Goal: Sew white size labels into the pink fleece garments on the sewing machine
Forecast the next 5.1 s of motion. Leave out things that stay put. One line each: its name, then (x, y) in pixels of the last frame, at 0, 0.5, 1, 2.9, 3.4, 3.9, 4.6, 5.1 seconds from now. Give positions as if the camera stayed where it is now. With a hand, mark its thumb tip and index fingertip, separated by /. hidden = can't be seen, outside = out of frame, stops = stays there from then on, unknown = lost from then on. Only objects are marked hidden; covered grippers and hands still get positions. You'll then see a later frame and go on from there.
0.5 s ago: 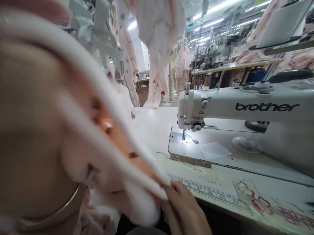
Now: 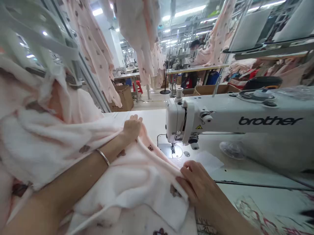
pink fleece garment: (110, 176) (114, 163) (110, 167) (112, 158) (110, 158) (109, 158) (114, 156) (114, 155)
left hand: (139, 123)/(140, 123) (163, 185)/(157, 182) (164, 176)/(159, 172) (172, 150)/(168, 151) unknown
right hand: (181, 174)/(181, 180) (199, 215)/(187, 199) (195, 187)/(196, 190) unknown

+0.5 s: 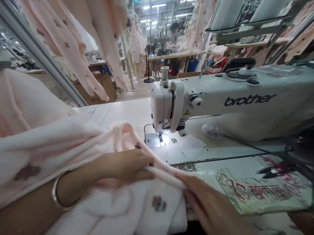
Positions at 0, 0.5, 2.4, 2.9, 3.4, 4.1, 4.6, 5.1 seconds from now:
pink fleece garment: (93, 166) (90, 171) (93, 158) (91, 159) (89, 159) (95, 157) (94, 155) (95, 152)
left hand: (153, 177)/(147, 175) (154, 167)/(148, 163) (159, 139)/(156, 141) unknown
right hand: (189, 198)/(177, 185) (183, 171)/(185, 174) unknown

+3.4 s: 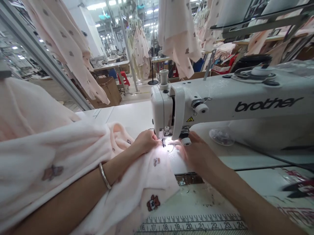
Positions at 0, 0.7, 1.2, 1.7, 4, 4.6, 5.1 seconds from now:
pink fleece garment: (88, 166) (93, 165) (93, 162) (93, 159) (43, 48) stops
left hand: (160, 144)/(151, 144) (159, 143)/(154, 146) (158, 140)/(158, 140) unknown
right hand: (183, 148)/(175, 146) (178, 173)/(168, 172) (175, 168)/(162, 165) (171, 169)/(159, 161) unknown

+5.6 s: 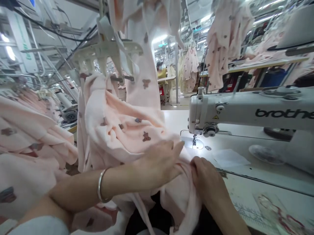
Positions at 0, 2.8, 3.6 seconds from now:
pink fleece garment: (135, 137) (144, 140) (152, 141)
left hand: (175, 160)/(181, 142) (187, 167)/(186, 162) (209, 175)/(206, 179)
right hand: (196, 166)/(192, 169) (224, 190)/(222, 191) (224, 179)/(223, 178)

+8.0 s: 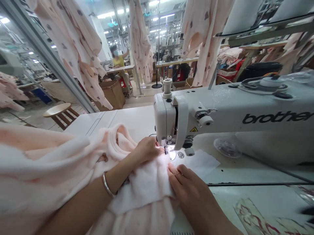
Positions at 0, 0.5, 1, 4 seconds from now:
pink fleece garment: (93, 173) (95, 172) (95, 180) hidden
right hand: (178, 182)/(167, 173) (167, 173)/(163, 162) (166, 182)/(159, 176) unknown

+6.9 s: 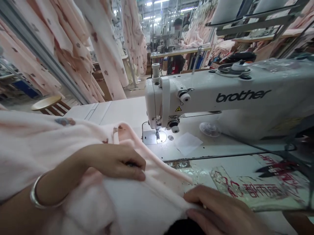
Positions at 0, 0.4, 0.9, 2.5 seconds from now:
pink fleece garment: (93, 173) (89, 168) (92, 168) (101, 157)
left hand: (146, 175)/(133, 180) (167, 172)/(165, 162) (171, 168)/(170, 165) (155, 137)/(146, 138)

